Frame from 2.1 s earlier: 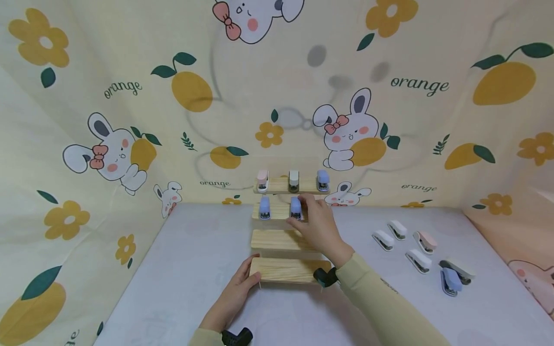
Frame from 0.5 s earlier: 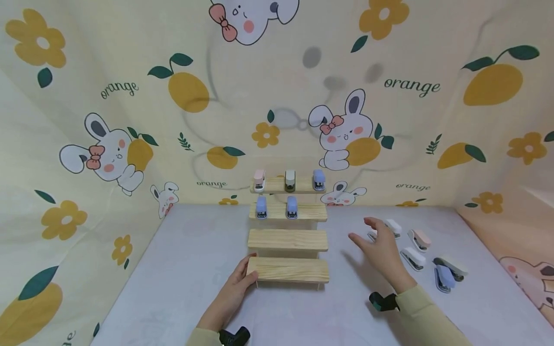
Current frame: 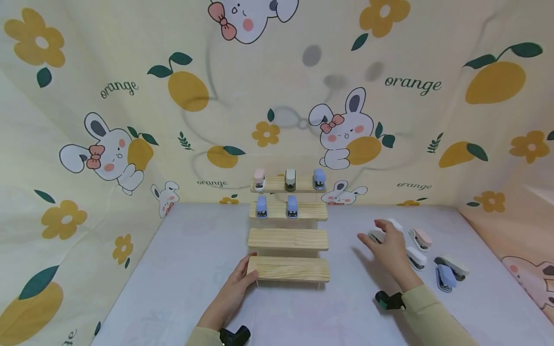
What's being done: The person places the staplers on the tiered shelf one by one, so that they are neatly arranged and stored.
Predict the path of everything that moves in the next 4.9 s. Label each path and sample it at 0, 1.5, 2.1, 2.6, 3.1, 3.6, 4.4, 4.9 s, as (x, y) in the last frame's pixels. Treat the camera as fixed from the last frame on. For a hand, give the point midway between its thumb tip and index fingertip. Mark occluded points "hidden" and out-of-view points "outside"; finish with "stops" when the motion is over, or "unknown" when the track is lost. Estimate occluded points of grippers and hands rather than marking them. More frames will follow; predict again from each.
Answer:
white mini stapler: (377, 235) (378, 234) (376, 234) (375, 235) (373, 233) (350, 213) (322, 206) (318, 205)
right hand: (373, 227) (379, 230) (378, 232) (379, 232) (374, 230) (351, 213) (325, 204) (320, 202)

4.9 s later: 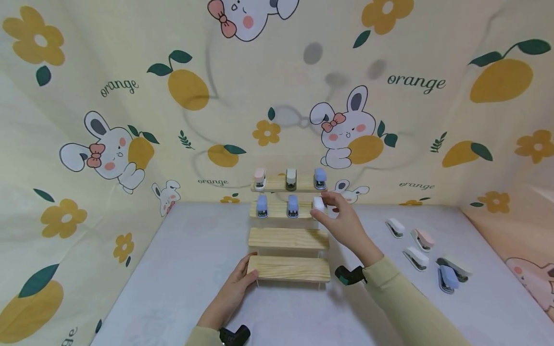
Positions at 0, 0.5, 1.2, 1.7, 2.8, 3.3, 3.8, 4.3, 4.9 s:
blue mini stapler: (448, 279) (448, 279) (448, 279) hidden (448, 278) (447, 277) (444, 277) (441, 279) (425, 263)
right hand: (321, 202) (321, 202) (354, 222) (406, 248) (453, 264) (445, 268) (444, 269) (442, 273) (428, 258)

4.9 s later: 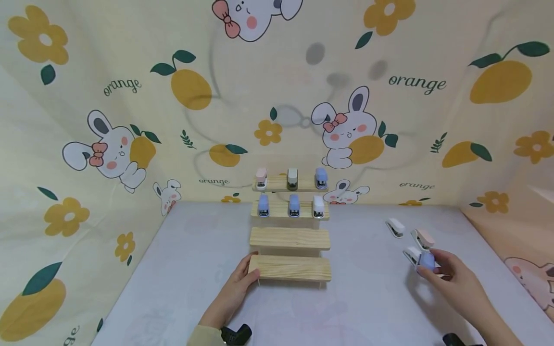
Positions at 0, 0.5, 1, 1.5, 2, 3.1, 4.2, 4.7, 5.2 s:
blue mini stapler: (426, 262) (369, 249) (322, 243) (292, 238) (267, 235) (261, 233) stops
right hand: (428, 258) (372, 245) (325, 241) (293, 237) (271, 234) (266, 233) (374, 239) (397, 240) (410, 239)

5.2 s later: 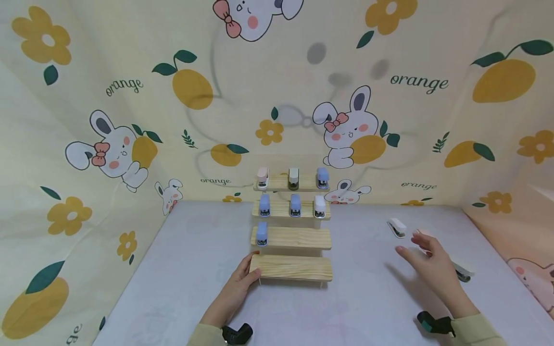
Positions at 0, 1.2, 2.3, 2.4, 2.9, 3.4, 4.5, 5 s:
white mini stapler: (417, 255) hidden (406, 262) (404, 262) (372, 252) (335, 246) (297, 238) (295, 233)

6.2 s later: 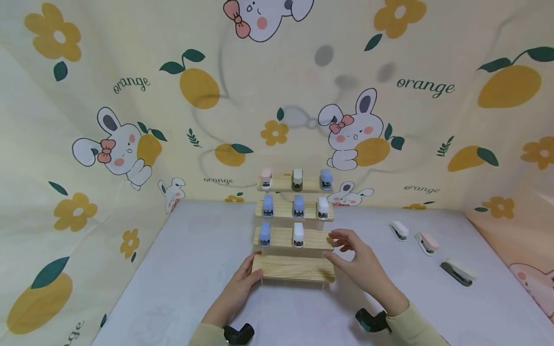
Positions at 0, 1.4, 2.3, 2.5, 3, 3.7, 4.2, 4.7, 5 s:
green and cream stapler: (459, 272) (459, 272) (460, 269) (460, 269) (452, 272) (440, 268) (402, 251) (357, 244) (338, 244)
right hand: (332, 243) (451, 251) (459, 259) (457, 260) (453, 264) (445, 260) (404, 247) (359, 240) (341, 240)

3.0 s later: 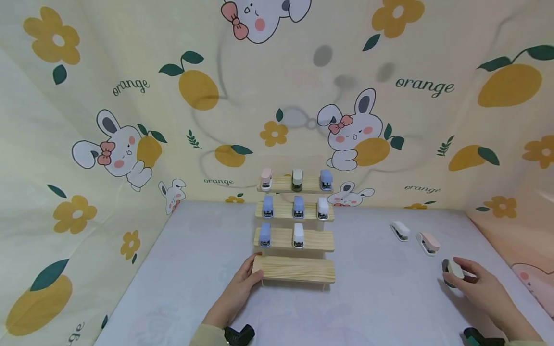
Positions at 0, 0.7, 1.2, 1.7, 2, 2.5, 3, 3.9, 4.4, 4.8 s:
green and cream stapler: (453, 272) (441, 269) (403, 251) (357, 244) (337, 244) (324, 239) stops
right hand: (454, 264) (446, 260) (404, 247) (359, 241) (341, 240) (327, 237) (327, 232) (360, 234) (392, 223) (397, 220)

